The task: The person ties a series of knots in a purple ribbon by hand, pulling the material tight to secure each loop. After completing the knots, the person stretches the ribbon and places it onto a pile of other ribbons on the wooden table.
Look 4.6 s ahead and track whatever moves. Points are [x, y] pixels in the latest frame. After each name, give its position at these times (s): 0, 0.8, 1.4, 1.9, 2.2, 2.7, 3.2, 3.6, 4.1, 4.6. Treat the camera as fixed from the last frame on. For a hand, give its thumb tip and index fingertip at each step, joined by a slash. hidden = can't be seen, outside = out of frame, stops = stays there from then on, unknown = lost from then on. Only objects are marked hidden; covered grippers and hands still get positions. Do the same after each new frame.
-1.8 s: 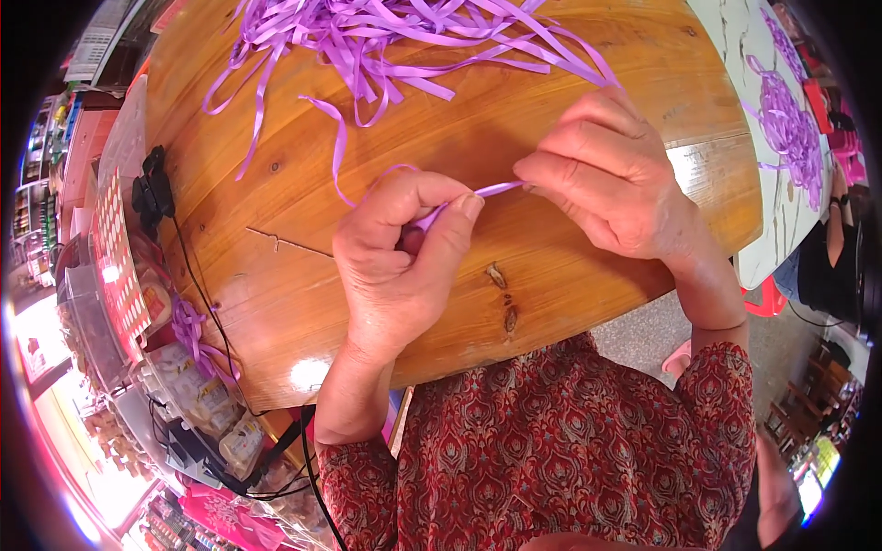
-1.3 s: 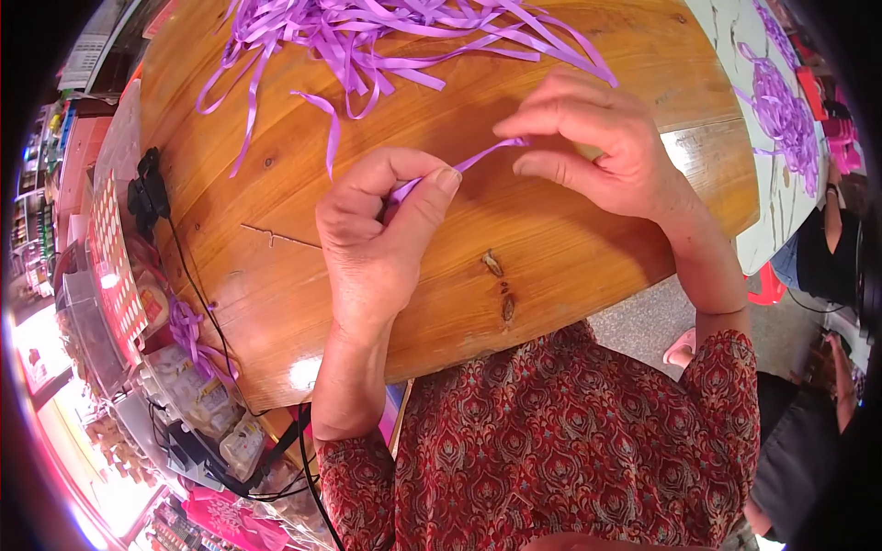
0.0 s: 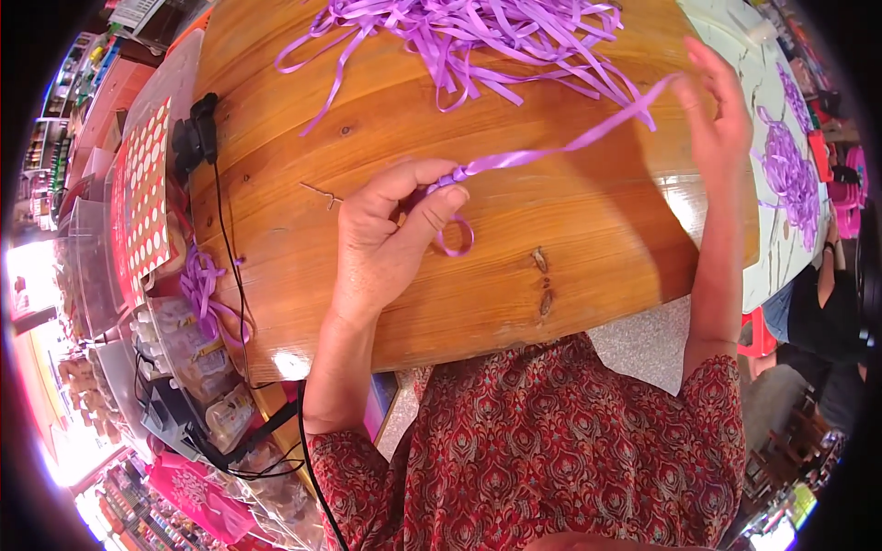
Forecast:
purple ribbon: [531, 154] [486, 168] [504, 157] [507, 166] [545, 201] [465, 215] [473, 217] stops
left hand: [454, 191]/[454, 174] [339, 217]/[343, 211] [203, 251]/[210, 237] [237, 201]/[233, 177] [343, 202]/[334, 178] [439, 241]/[441, 224] [457, 231]/[449, 203] [459, 227]/[455, 200] [464, 226]/[456, 202] [469, 229]/[462, 213]
right hand: [699, 76]/[697, 49] [658, 147]/[660, 136] [761, 162]/[756, 148] [791, 161]/[787, 142] [776, 140]/[774, 112] [486, 252]/[455, 185] [500, 240]/[471, 196] [510, 214]/[498, 181] [504, 223]/[493, 197] [501, 220]/[492, 201]

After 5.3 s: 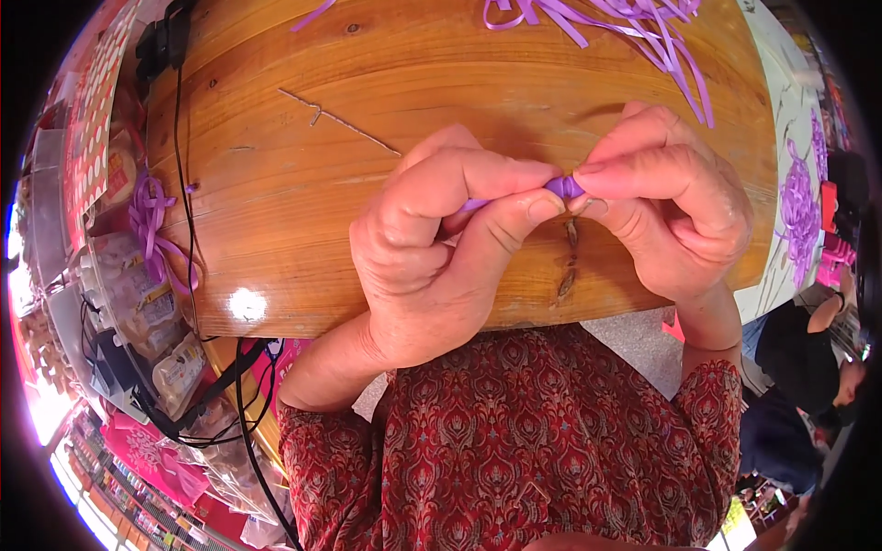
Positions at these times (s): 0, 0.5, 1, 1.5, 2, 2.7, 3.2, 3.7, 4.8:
purple ribbon: [564, 187] [571, 206] [558, 209] [547, 238] [584, 236] [737, 149] hidden hidden hidden
left hand: [536, 204]/[538, 178] [545, 222]/[549, 197] [541, 222]/[538, 204] [483, 152]/[519, 148] [497, 131]/[538, 138] [480, 152]/[490, 138] [488, 154]/[500, 146] [534, 181]/[547, 172] [543, 235]/[549, 225]
right hand: [575, 204]/[589, 177] [581, 213]/[600, 182] [566, 229]/[583, 194] [561, 206]/[549, 119] [587, 154]/[582, 125] [798, 191]/[799, 180] [778, 143]/[783, 132] [643, 8]/[654, 7] [669, 214]/[669, 196]

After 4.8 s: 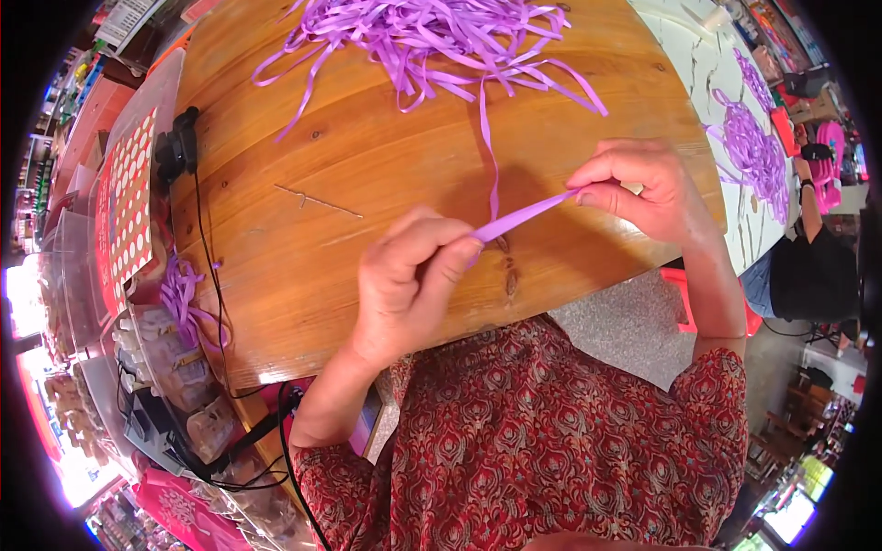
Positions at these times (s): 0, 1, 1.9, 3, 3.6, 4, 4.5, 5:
purple ribbon: [499, 225] [498, 197] [498, 188] [483, 171] [479, 228] [483, 212] [480, 187] [480, 186]
left hand: [473, 248]/[475, 239] [471, 179]/[479, 190] [486, 203]/[488, 188] [487, 191]/[483, 177] [469, 194]/[473, 190] [477, 192]/[478, 191] [479, 197]/[473, 191] [470, 192]/[472, 178]
right hand: [584, 198]/[575, 184] [546, 161]/[534, 126] [539, 242]/[529, 231] [502, 189]/[486, 166] [514, 203]/[472, 174] [503, 194]/[496, 152] [501, 184]/[502, 180] [490, 185]/[489, 184]

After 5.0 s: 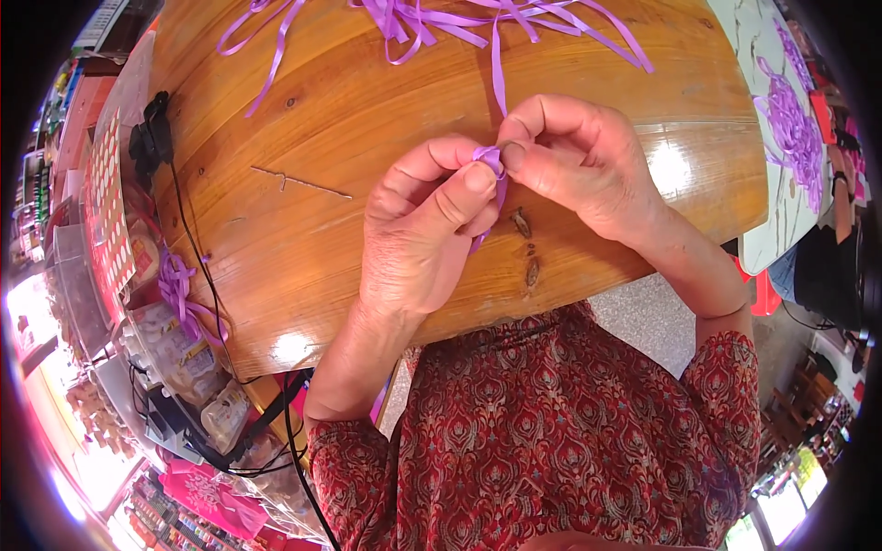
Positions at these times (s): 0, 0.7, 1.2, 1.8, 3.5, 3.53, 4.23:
purple ribbon: [493, 165] [494, 165] [500, 166] [499, 192] [458, 247] [456, 246] [315, 231]
left hand: [480, 175]/[482, 156] [482, 175]/[485, 159] [493, 179]/[491, 156] [485, 175]/[487, 176] [262, 177]/[279, 173] [242, 184]/[260, 180] [467, 181]/[459, 149]
right hand: [506, 162]/[505, 159] [520, 181]/[510, 152] [528, 172]/[518, 156] [527, 174]/[521, 159] [529, 138]/[496, 106] [528, 135]/[497, 108] [515, 176]/[509, 156]

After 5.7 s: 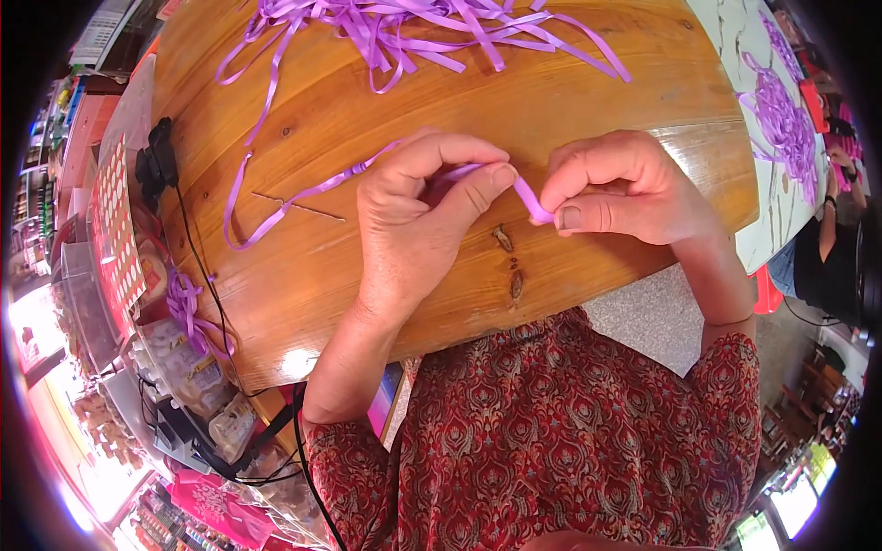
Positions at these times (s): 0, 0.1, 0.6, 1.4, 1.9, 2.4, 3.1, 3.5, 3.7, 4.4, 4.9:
left hand: [497, 166]/[496, 160] [503, 159]/[499, 149] [490, 174]/[489, 150] [483, 169]/[482, 159] [477, 174]/[481, 167] [479, 165]/[475, 163] [466, 177]/[473, 153] [460, 168]/[469, 144] [455, 164]/[467, 140] [466, 175]/[480, 149] [479, 178]/[476, 153]
right hand: [562, 214]/[546, 200] [559, 195]/[528, 183] [521, 163]/[487, 127] [510, 176]/[474, 139] [521, 181]/[481, 156] [511, 170]/[502, 150] [506, 153]/[504, 159] [507, 154]/[490, 133] [513, 155]/[490, 127] [523, 166]/[520, 147] [530, 158]/[526, 138]

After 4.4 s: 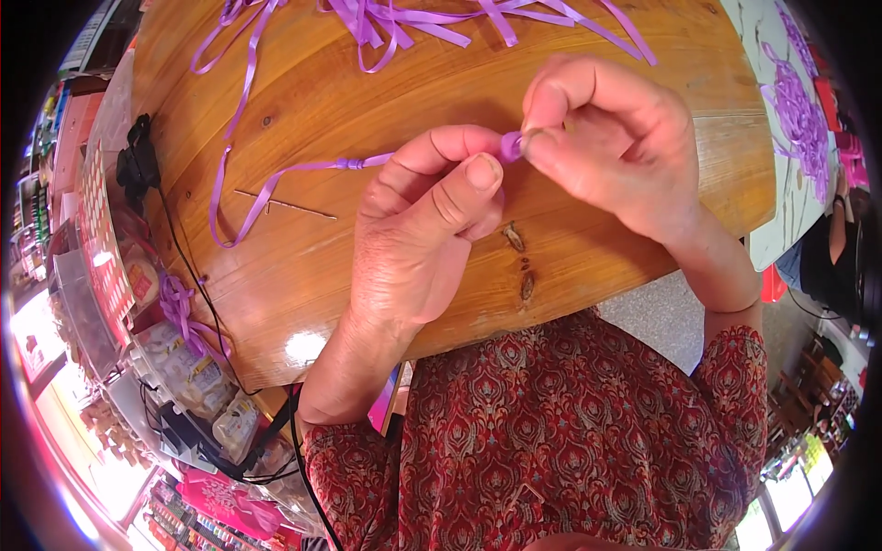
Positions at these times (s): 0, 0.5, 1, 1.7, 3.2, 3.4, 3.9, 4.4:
purple ribbon: [353, 164] [354, 164] [354, 163] [353, 169] [354, 181] [343, 194] [492, 112] [512, 120]
left hand: [473, 169]/[488, 138] [487, 172]/[483, 143] [493, 170]/[496, 149] [524, 189]/[527, 178] [346, 179]/[342, 163] [360, 187]/[355, 173] [253, 251]/[244, 248] [179, 282]/[179, 272]
right hand: [538, 159]/[536, 137] [547, 150]/[543, 127] [540, 194]/[506, 139] [572, 189]/[566, 155] [384, 188]/[353, 152] [410, 195]/[366, 174] [711, 84]/[717, 71] [793, 115]/[792, 103]

